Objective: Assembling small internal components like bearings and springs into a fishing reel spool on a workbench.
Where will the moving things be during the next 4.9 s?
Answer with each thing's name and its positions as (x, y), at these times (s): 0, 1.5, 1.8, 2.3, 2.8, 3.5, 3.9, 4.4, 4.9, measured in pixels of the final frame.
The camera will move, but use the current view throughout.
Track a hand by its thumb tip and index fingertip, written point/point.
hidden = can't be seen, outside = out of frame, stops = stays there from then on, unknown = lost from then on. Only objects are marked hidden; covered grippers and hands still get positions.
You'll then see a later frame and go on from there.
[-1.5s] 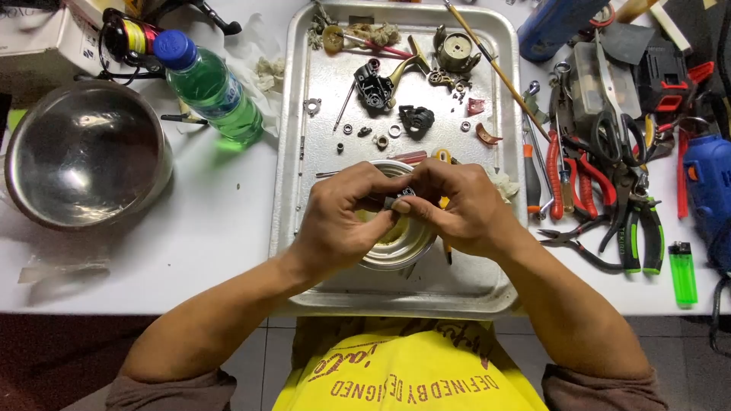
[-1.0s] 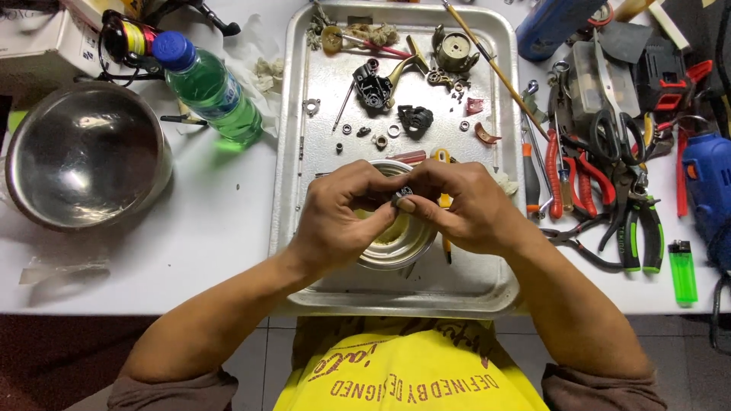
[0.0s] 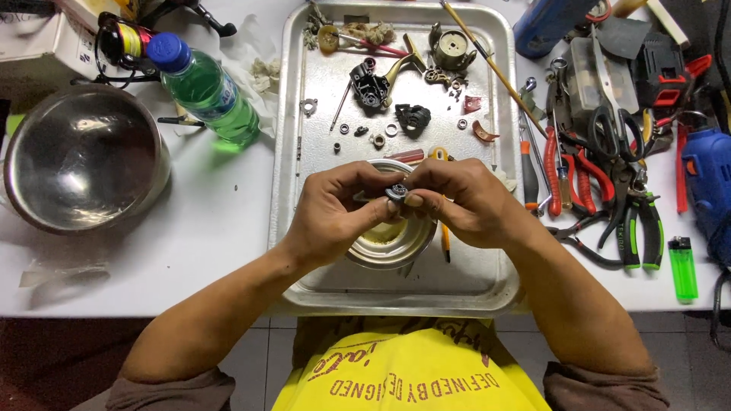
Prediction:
small round metal reel gear: (396, 192) (401, 208) (402, 213) (400, 212) (402, 220) (403, 204) (404, 219) (402, 223) (397, 217)
left hand: (395, 204)/(400, 180) (397, 213)/(407, 194) (398, 218)/(408, 199) (394, 216)/(404, 198) (398, 226)/(410, 207) (397, 213)/(406, 194) (404, 229)/(411, 210) (404, 230)/(410, 213) (402, 225)/(409, 206)
right hand: (408, 194)/(405, 201) (404, 212)/(407, 217) (402, 221)/(407, 220) (411, 210)/(415, 215) (407, 223)/(420, 223) (418, 204)/(417, 210) (413, 219)/(411, 225) (407, 225)/(414, 225) (405, 217)/(412, 220)

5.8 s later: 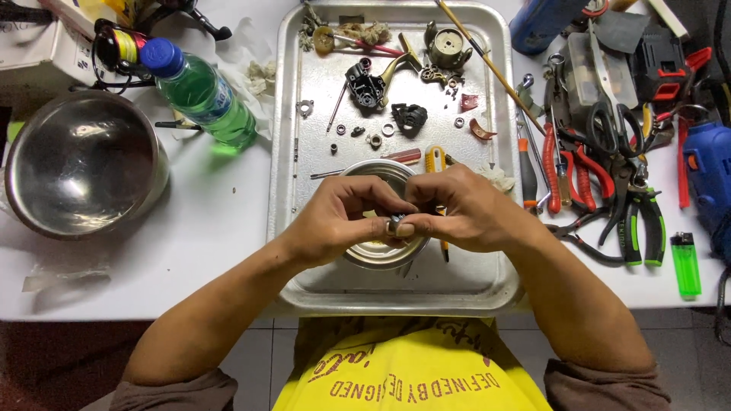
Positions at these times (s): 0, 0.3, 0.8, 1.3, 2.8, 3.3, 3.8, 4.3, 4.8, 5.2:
small round metal reel gear: (394, 223) (400, 212) (396, 206) (399, 212) (405, 203) (407, 202) (398, 202) (402, 203) (403, 213) (400, 207)
left hand: (398, 227)/(407, 209) (392, 220)/(406, 198) (396, 216)/(406, 187) (395, 214)/(413, 185) (386, 200)/(392, 190) (387, 199)/(390, 189) (382, 196)/(390, 190) (391, 204)/(396, 188) (389, 208)/(398, 198) (389, 205)/(395, 194)
right hand: (402, 225)/(411, 221) (409, 215)/(409, 220) (408, 210)/(410, 215) (407, 216)/(410, 228) (398, 213)/(412, 210) (399, 214)/(414, 208) (408, 204)/(409, 210) (403, 214)/(416, 208) (407, 218)/(412, 217) (406, 209)/(406, 198)

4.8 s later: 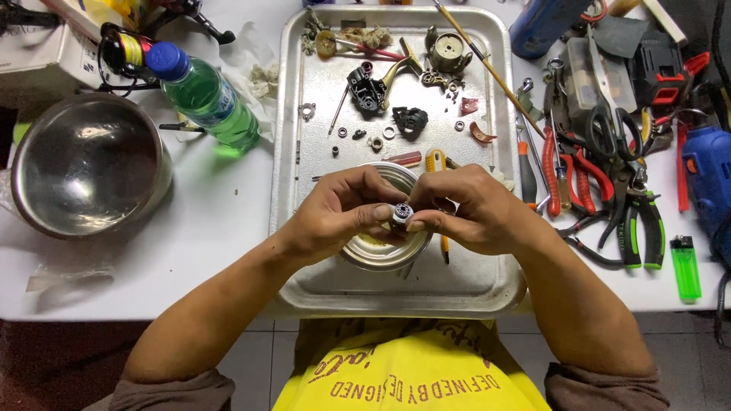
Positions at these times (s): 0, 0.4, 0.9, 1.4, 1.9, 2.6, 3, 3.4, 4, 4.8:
small round metal reel gear: (402, 213) (400, 208) (405, 218) (407, 218) (405, 217) (403, 214) (402, 214) (405, 213) (400, 212) (401, 194)
left hand: (388, 208)/(398, 199) (389, 206)/(395, 195) (393, 219)/(402, 206) (394, 215)/(400, 194) (391, 214)/(386, 199) (393, 207)/(383, 195) (389, 207)/(381, 193) (389, 207)/(380, 192) (386, 201)/(381, 190) (394, 208)/(394, 182)
right hand: (406, 218)/(411, 218) (405, 210)/(405, 199) (405, 231)/(415, 216) (405, 235)/(418, 216) (408, 228)/(421, 216) (407, 219)/(419, 216) (409, 221)/(410, 203) (401, 227)/(400, 196) (407, 214)/(394, 200) (406, 200)/(396, 185)

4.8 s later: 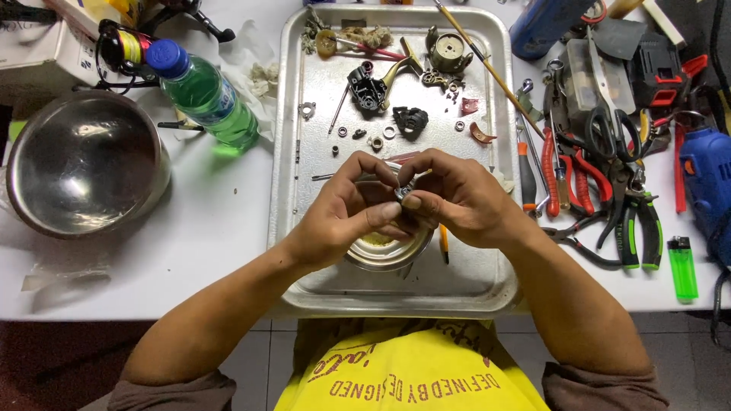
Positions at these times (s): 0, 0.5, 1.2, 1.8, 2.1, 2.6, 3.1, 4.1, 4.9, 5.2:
small round metal reel gear: (403, 194) (397, 197) (400, 199) (402, 202) (398, 212) (403, 205) (404, 210) (401, 203) (397, 212) (400, 214)
left hand: (397, 208)/(396, 181) (390, 205)/(388, 181) (394, 209)/(389, 181) (396, 211)/(395, 180) (391, 215)/(394, 178) (394, 215)/(388, 191) (394, 220)/(387, 193) (394, 213)/(381, 194) (389, 219)/(381, 191) (394, 223)/(387, 197)
right hand: (408, 200)/(397, 185) (395, 204)/(389, 180) (395, 202)/(393, 180) (392, 210)/(393, 184) (406, 216)/(394, 198) (398, 213)/(392, 190) (398, 220)/(392, 198) (396, 210)/(389, 180) (402, 218)/(378, 193) (400, 228)/(381, 208)

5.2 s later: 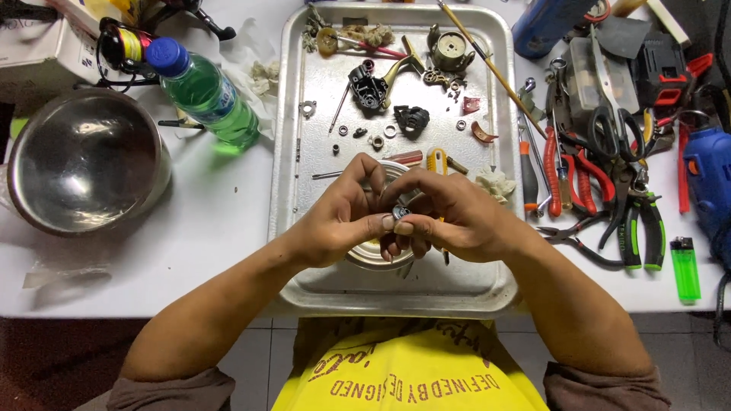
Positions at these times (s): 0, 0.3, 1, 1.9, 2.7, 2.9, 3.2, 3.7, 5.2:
small round metal reel gear: (400, 212) (399, 214) (391, 211) (387, 196) (399, 217) (399, 215) (399, 215) (399, 224) (400, 254)
left hand: (393, 222)/(386, 196) (393, 220)/(386, 196) (380, 212)/(375, 183) (382, 203)/(387, 181) (390, 217)/(393, 203) (388, 218)/(392, 201) (387, 215)/(390, 201) (393, 227)/(398, 212) (396, 251)/(406, 243)
right hand: (399, 226)/(380, 206) (397, 224)/(379, 211) (413, 211)/(389, 185) (415, 200)/(413, 191) (404, 230)/(408, 196) (406, 227)/(408, 191) (403, 231)/(400, 185) (403, 234)/(390, 189) (411, 260)/(399, 218)

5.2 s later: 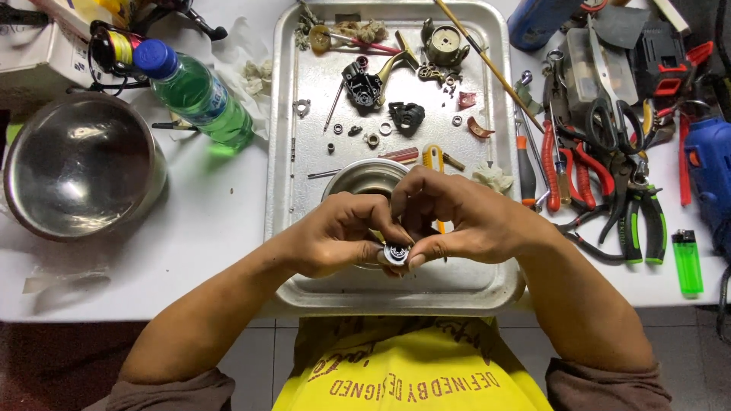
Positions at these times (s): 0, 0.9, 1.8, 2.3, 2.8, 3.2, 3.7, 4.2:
small round metal reel gear: (395, 253) (399, 253) (402, 225) (404, 236) (400, 260) (394, 246) (378, 197) (377, 193)
tiny thin metal spring clip: hidden hidden hidden hidden hidden (408, 230) (416, 176) (415, 171)
left hand: (391, 251)/(401, 243) (392, 252)/(400, 242) (392, 234)/(391, 220) (398, 238)/(400, 225) (394, 254)/(406, 243) (388, 247)/(407, 216) (373, 205)/(391, 181) (368, 188)/(384, 182)
right hand: (407, 260)/(393, 218) (410, 254)/(391, 208) (402, 238)/(389, 187) (404, 260)/(389, 199) (408, 274)/(393, 227) (412, 231)/(400, 205) (421, 182)/(414, 166) (421, 181)/(419, 163)

